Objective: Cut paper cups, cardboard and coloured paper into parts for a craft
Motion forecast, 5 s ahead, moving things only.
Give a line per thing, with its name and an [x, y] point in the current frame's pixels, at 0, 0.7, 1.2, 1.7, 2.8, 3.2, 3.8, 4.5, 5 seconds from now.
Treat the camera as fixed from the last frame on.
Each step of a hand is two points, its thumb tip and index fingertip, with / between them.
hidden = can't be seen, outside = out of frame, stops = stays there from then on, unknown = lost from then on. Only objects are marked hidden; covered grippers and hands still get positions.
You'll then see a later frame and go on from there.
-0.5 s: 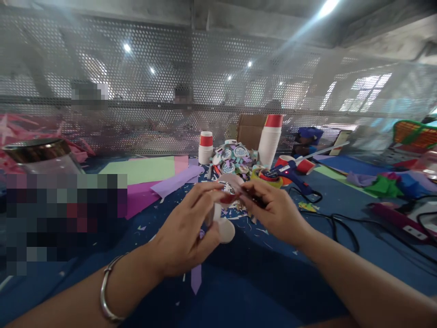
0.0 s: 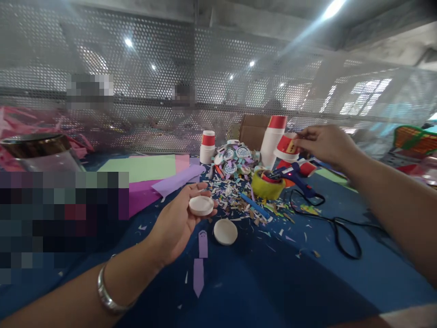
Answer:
red and white paper cup body: [288, 147] [288, 164] hidden hidden hidden hidden hidden hidden hidden
white paper cup base: [201, 206] [204, 208] [210, 205] [217, 203] [225, 213] [226, 214] [226, 209] [229, 213] [229, 213]
small dark thread snips: [309, 137] [306, 138] [252, 189] [244, 203] [242, 206] [244, 206] stops
left hand: [201, 190]/[206, 185] [210, 216]/[207, 186] [215, 216]/[213, 188] [230, 212]/[215, 191] [242, 225]/[218, 201] [241, 226]/[218, 199] [240, 221]/[219, 196] [241, 229]/[221, 200] [245, 227]/[222, 200]
right hand: [293, 143]/[293, 143] [294, 140]/[295, 143] [242, 191]/[242, 192] [235, 203]/[236, 208] [237, 208]/[237, 214] [238, 205]/[238, 215] [241, 201]/[241, 215] [240, 206]/[240, 214] [241, 201]/[243, 213]

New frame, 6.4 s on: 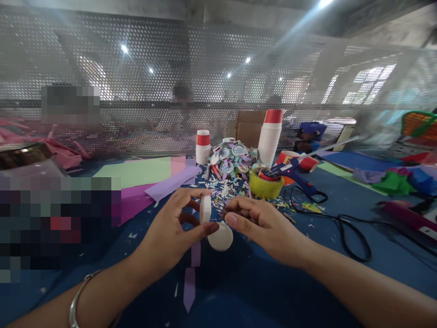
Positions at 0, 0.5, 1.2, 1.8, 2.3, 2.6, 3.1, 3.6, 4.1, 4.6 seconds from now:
white paper cup base: [206, 210] [207, 212] [208, 216] [209, 214] [207, 215] [208, 215] [208, 215] [207, 216] [204, 214] [215, 229]
small dark thread snips: [236, 218] [232, 221] [233, 223] [232, 222] [231, 226] [232, 226] [231, 226] [231, 227] [232, 227] [236, 219]
left hand: [218, 221]/[212, 195] [216, 226]/[218, 196] [219, 232]/[218, 201] [218, 231]/[213, 201] [217, 228]/[212, 200] [217, 230]/[211, 202] [219, 228]/[211, 201] [218, 229]/[211, 204] [214, 226]/[210, 200] [226, 231]/[227, 232]
right hand: [224, 214]/[226, 223] [219, 222]/[229, 236] [220, 230]/[233, 239] [220, 234]/[231, 239] [220, 236]/[229, 241] [220, 235]/[228, 241] [220, 234]/[229, 240] [221, 233]/[230, 242] [220, 238]/[231, 242] [225, 229]/[224, 220]

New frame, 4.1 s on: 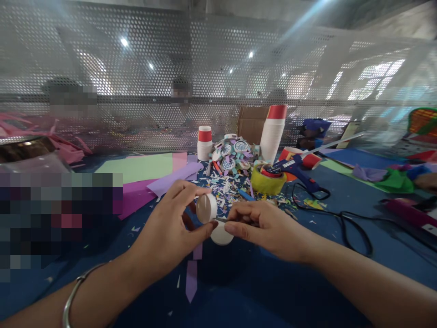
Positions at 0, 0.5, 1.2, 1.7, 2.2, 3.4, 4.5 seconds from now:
white paper cup base: [206, 208] [217, 222] [215, 232] [216, 231] [213, 217] [212, 225] [211, 222]
small dark thread snips: [234, 220] [238, 213] [240, 215] [241, 213] [236, 215] [237, 222] [244, 203]
left hand: [216, 220]/[212, 194] [228, 225]/[229, 226] [225, 230]/[226, 237] [229, 233]/[229, 242] [220, 215]/[221, 226] [225, 228]/[218, 240] [221, 213]/[214, 215]
right hand: [222, 231]/[232, 235] [227, 223]/[226, 214] [225, 224]/[235, 228] [226, 231]/[233, 227] [228, 226]/[229, 218] [228, 231]/[233, 233] [229, 205]/[236, 211]

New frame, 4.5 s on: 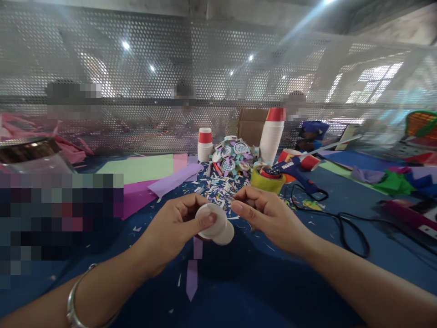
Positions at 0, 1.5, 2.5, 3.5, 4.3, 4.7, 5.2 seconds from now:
white paper cup base: [211, 221] [217, 233] [211, 204] [213, 202] [208, 202] [213, 208] [214, 210]
small dark thread snips: [243, 203] [242, 211] [241, 213] [239, 217] [238, 218] [242, 214] [243, 214]
left hand: [221, 213]/[215, 215] [220, 218]/[232, 219] [213, 216]/[220, 193] [218, 216]/[219, 188] [213, 217]/[216, 189] [214, 222]/[224, 196] [213, 222]/[226, 197]
right hand: [229, 205]/[236, 211] [228, 222]/[229, 217] [228, 220]/[230, 223] [227, 222]/[233, 229] [228, 224]/[233, 227] [230, 219]/[235, 227] [229, 221]/[238, 228]

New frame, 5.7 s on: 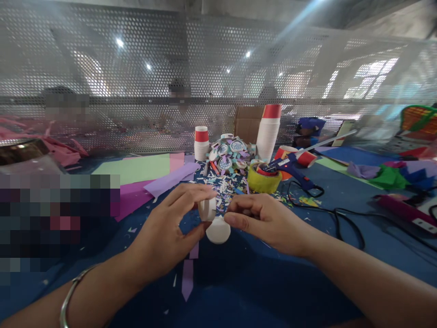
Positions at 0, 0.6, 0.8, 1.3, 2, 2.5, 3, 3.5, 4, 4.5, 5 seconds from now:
white paper cup base: [208, 209] [211, 227] [210, 228] [212, 233] [211, 249] [216, 239] [208, 221] [212, 226] [212, 228] [211, 230] [208, 222]
small dark thread snips: [237, 213] [234, 213] [235, 212] [233, 216] [230, 217] [232, 210] [232, 211] [232, 217] [232, 218] [232, 215] [237, 198]
left hand: [208, 221]/[217, 197] [217, 209]/[222, 233] [214, 209]/[221, 234] [219, 220]/[218, 241] [222, 231]/[216, 249] [230, 236]/[227, 249] [217, 212]/[219, 223] [221, 228]/[224, 234] [224, 228]/[223, 241] [221, 223]/[219, 236] [217, 218]/[217, 219]
right hand: [222, 224]/[233, 229] [223, 220]/[226, 220] [222, 219]/[226, 218] [222, 222]/[225, 223] [220, 233]/[226, 234] [224, 229]/[229, 228] [224, 221]/[224, 216] [223, 229]/[224, 224] [224, 230]/[231, 228] [223, 222]/[229, 228] [224, 200]/[231, 208]

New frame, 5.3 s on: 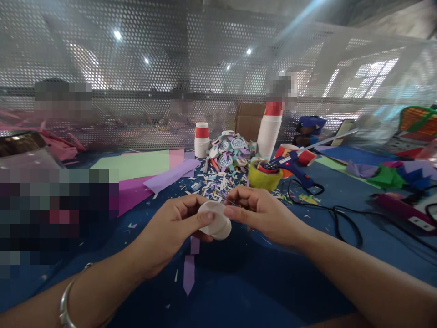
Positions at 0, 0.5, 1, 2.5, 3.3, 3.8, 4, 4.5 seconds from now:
white paper cup base: [212, 218] [218, 219] [204, 203] [222, 211] [211, 207] [208, 200] [209, 201] [208, 204]
white paper cup base: [223, 231] [223, 231] [220, 228] [217, 214] [208, 208] [205, 201] [206, 202] [205, 206]
small dark thread snips: [236, 203] [235, 205] [235, 214] [244, 197] [235, 202] [232, 212] stops
left hand: [221, 213]/[220, 215] [218, 211]/[217, 212] [203, 197]/[199, 194] [225, 227]/[224, 210] [217, 222]/[211, 210] [210, 215]/[209, 205] [211, 215]/[210, 206] [210, 217]/[207, 210]
right hand: [221, 211]/[227, 212] [224, 213]/[230, 215] [228, 219]/[237, 222] [230, 199]/[232, 201] [225, 210]/[225, 208] [222, 219]/[223, 221] stops

